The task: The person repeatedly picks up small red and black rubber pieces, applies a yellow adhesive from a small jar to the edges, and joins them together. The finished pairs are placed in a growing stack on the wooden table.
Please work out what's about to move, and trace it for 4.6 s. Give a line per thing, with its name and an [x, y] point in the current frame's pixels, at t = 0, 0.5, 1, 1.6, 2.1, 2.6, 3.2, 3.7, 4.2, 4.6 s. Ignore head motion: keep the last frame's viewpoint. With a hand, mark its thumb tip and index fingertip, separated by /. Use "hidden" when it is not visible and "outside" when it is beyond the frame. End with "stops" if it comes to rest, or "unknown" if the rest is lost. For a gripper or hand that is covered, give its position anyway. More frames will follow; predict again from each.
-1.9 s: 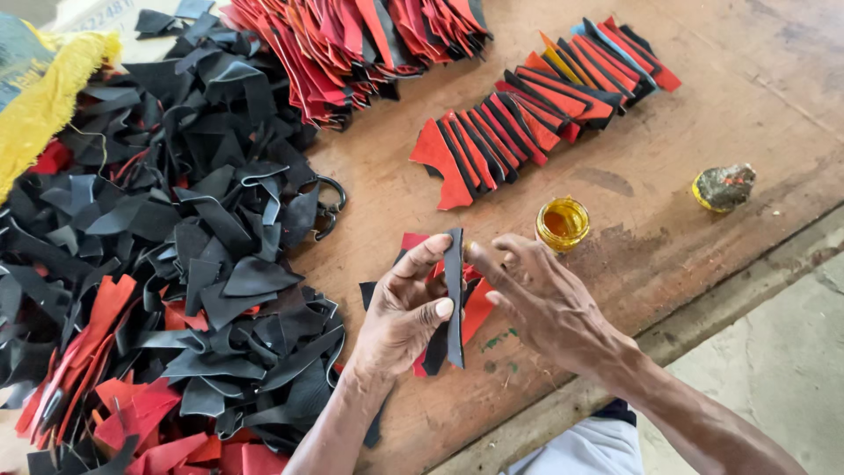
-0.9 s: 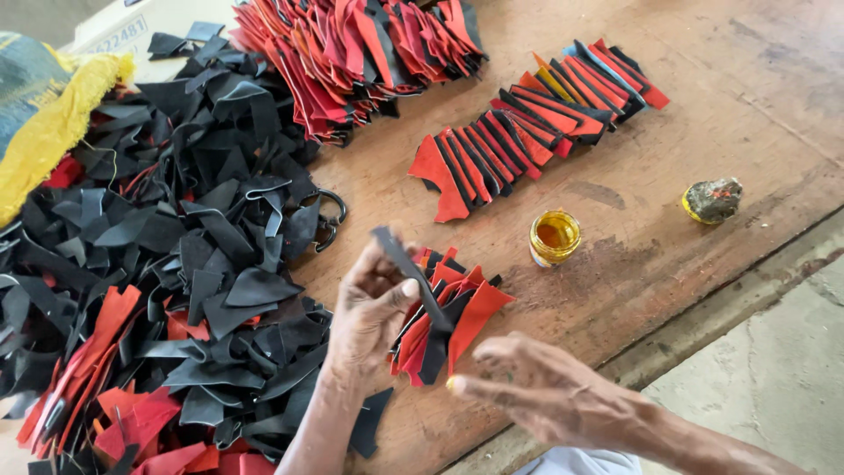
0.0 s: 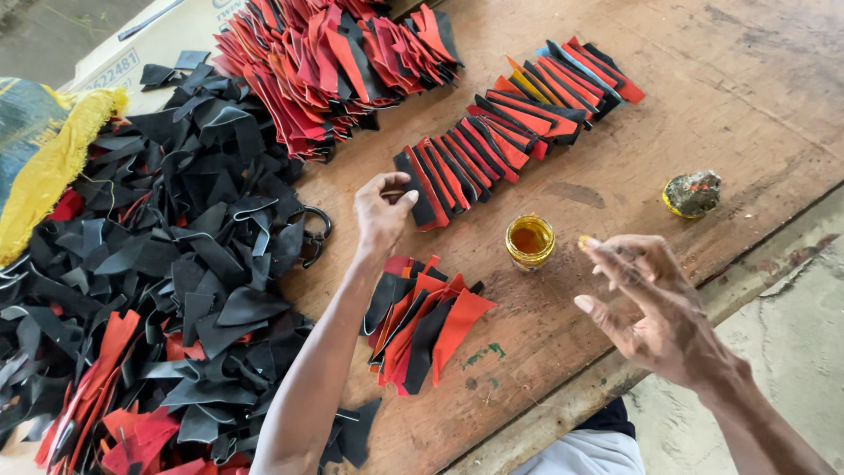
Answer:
wide orange-red rubber piece: [456, 327] [456, 327] [462, 322] [435, 322] [427, 332] [419, 323] [411, 313] [400, 301] [413, 315] [416, 326]
left hand: [416, 194]/[409, 177] [436, 247]/[437, 236] [444, 325]/[453, 305] [423, 319]/[416, 283] [416, 327]/[414, 281] [403, 327]/[399, 274] [401, 341]/[390, 261] [395, 327]/[375, 254] [402, 334]/[403, 270] [409, 345]/[415, 278]
right hand: [581, 309]/[588, 246] [568, 298]/[547, 244] [540, 280]/[513, 244] [529, 323]/[541, 260] [449, 357]/[433, 266] [439, 373]/[419, 283] [450, 375]/[425, 304] [444, 391]/[420, 341] [461, 355]/[423, 328] [468, 306]/[430, 268]

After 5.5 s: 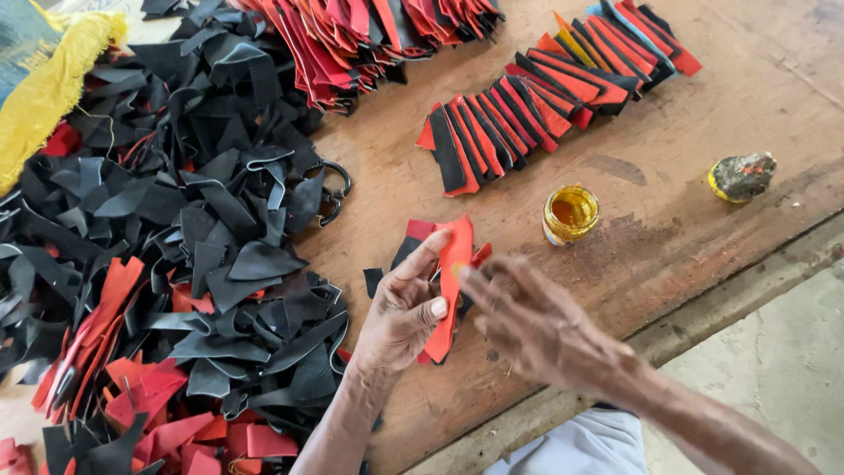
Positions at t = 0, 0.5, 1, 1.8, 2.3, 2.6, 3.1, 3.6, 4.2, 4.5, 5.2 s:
wide orange-red rubber piece: [450, 286] [385, 288] [422, 175] [445, 164] [439, 159] stops
pointed black rubber piece: [490, 293] [490, 293] [490, 293] [490, 293] [490, 293] [498, 281] [477, 306] [466, 315] [452, 307] [445, 303] [421, 287]
left hand: [447, 308]/[446, 237] [405, 275]/[390, 237] [418, 176]/[421, 156] [443, 162]/[433, 126] [472, 304]/[476, 271] [445, 330]/[479, 297] [460, 313]/[455, 263] [450, 315]/[454, 271] [449, 319]/[448, 256] [448, 333]/[433, 250] [440, 320]/[412, 240]
right hand: [480, 330]/[461, 275] [498, 392]/[463, 359] [567, 326]/[570, 271] [591, 304]/[601, 238] [601, 267]/[585, 216] [586, 254]/[565, 210] [636, 258]/[671, 202] [498, 352]/[509, 241] [478, 360]/[463, 268] [479, 369]/[460, 285] [488, 395]/[458, 371]

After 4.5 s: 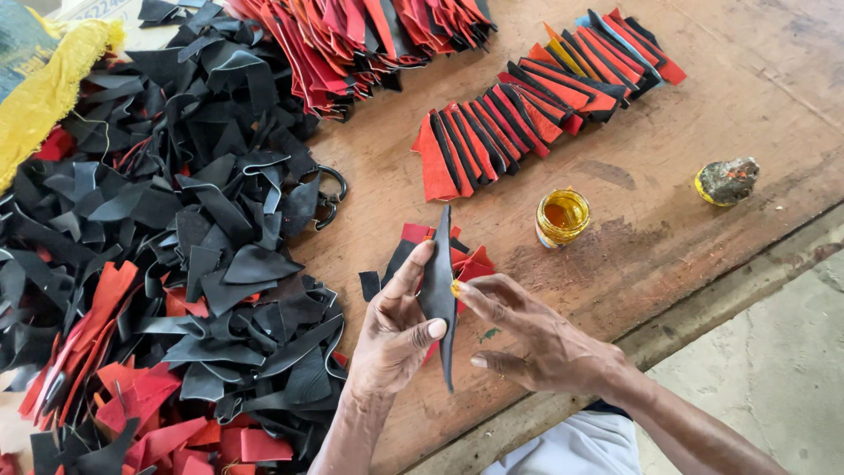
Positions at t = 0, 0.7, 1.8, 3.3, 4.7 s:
pointed black rubber piece: [440, 294] [418, 279] [452, 323] [439, 150] [429, 158]
left hand: [444, 329]/[429, 248] [436, 316]/[409, 238] [449, 367]/[449, 272] [433, 158]/[425, 118] [459, 293]/[463, 272]
right hand: [475, 365]/[456, 282] [484, 391]/[454, 366] [496, 261]/[479, 209] [620, 268]/[658, 184] [587, 251]/[576, 204]

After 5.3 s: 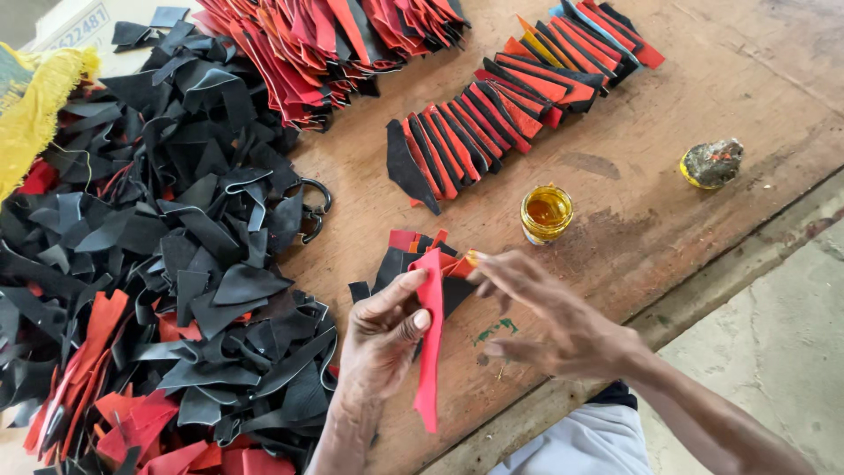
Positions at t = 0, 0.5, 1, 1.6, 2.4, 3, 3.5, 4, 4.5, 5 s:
pinkish-red rubber strip: [430, 336] [426, 340] [410, 315] [397, 301] [412, 327] [423, 336] [347, 301] [366, 154] [396, 162] [401, 168]
left hand: [425, 319]/[420, 272] [421, 327]/[418, 273] [414, 331]/[392, 252] [407, 321]/[376, 240] [413, 340]/[405, 255] [420, 352]/[416, 267] [374, 297]/[349, 259] [359, 194]/[367, 167] [404, 179]/[387, 143] [423, 176]/[394, 141]
right hand: [487, 350]/[478, 254] [463, 363]/[451, 260] [462, 380]/[426, 312] [458, 404]/[420, 350] [474, 311]/[434, 282] [454, 322]/[431, 270] [497, 409]/[455, 385] [575, 311]/[571, 263] [599, 295]/[597, 237] [597, 285]/[592, 222]

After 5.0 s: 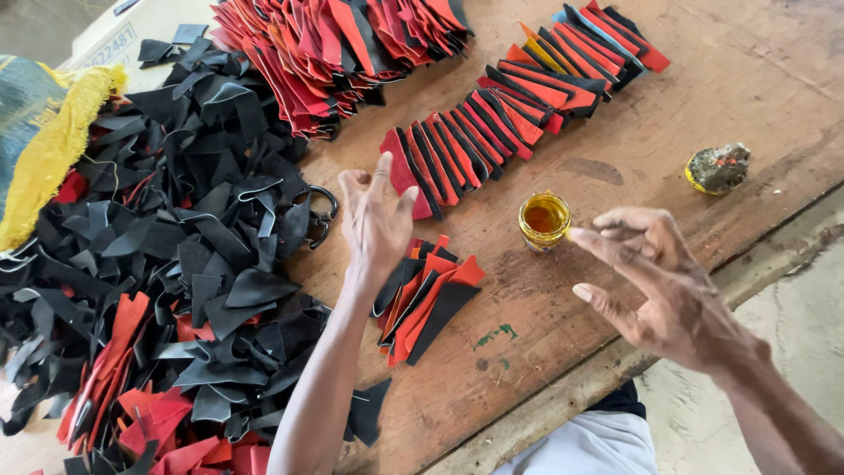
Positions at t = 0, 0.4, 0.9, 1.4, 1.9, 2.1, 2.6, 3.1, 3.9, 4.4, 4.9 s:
tapered black rubber strip: [442, 318] [453, 303] [420, 301] [409, 316] [410, 325] [404, 317] [384, 301] [387, 306] [371, 326] [380, 207] [400, 182]
left hand: [414, 188]/[385, 154] [438, 330]/[441, 282] [410, 312]/[406, 303] [405, 327]/[397, 283] [405, 335]/[401, 284] [403, 340]/[396, 278] [393, 328]/[378, 264] [395, 334]/[384, 268] [382, 326]/[359, 320] [383, 211]/[377, 191] [403, 188]/[388, 166]
right hand: [581, 297]/[573, 234] [552, 280]/[543, 225] [555, 269]/[532, 216] [482, 360]/[469, 275] [442, 371]/[426, 265] [439, 386]/[415, 288] [437, 418]/[409, 363] [454, 350]/[415, 320] [496, 278]/[500, 210] [563, 278]/[582, 199] [580, 285]/[600, 200]

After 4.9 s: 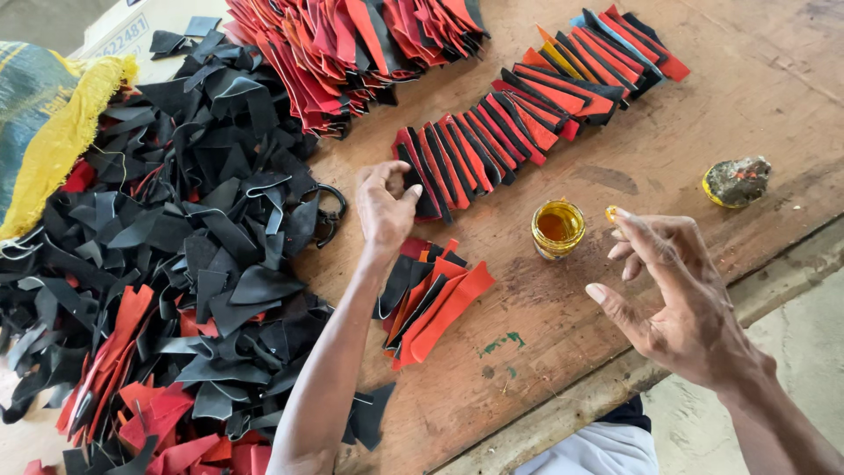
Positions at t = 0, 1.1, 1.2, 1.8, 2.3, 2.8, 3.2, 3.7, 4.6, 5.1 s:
tapered black rubber strip: [415, 185] [402, 196] stops
long orange-red rubber strip: [451, 310] [458, 297] [464, 299] [426, 343] [431, 363] [413, 348] [401, 333] [399, 332] [418, 360] [408, 345]
left hand: [418, 190]/[404, 168] [463, 312]/[460, 274] [460, 312]/[466, 283] [428, 330]/[422, 297] [431, 347]/[431, 305] [421, 347]/[409, 283] [416, 349]/[398, 271] [416, 344]/[397, 270] [426, 366]/[423, 292] [416, 349]/[409, 280]
right hand: [597, 296]/[622, 211] [562, 280]/[549, 231] [559, 274]/[541, 233] [599, 283]/[643, 206] [478, 395]/[447, 285] [474, 399]/[432, 328] [472, 415]/[440, 355] [481, 406]/[433, 380] [482, 310]/[434, 289] [484, 367]/[423, 341]

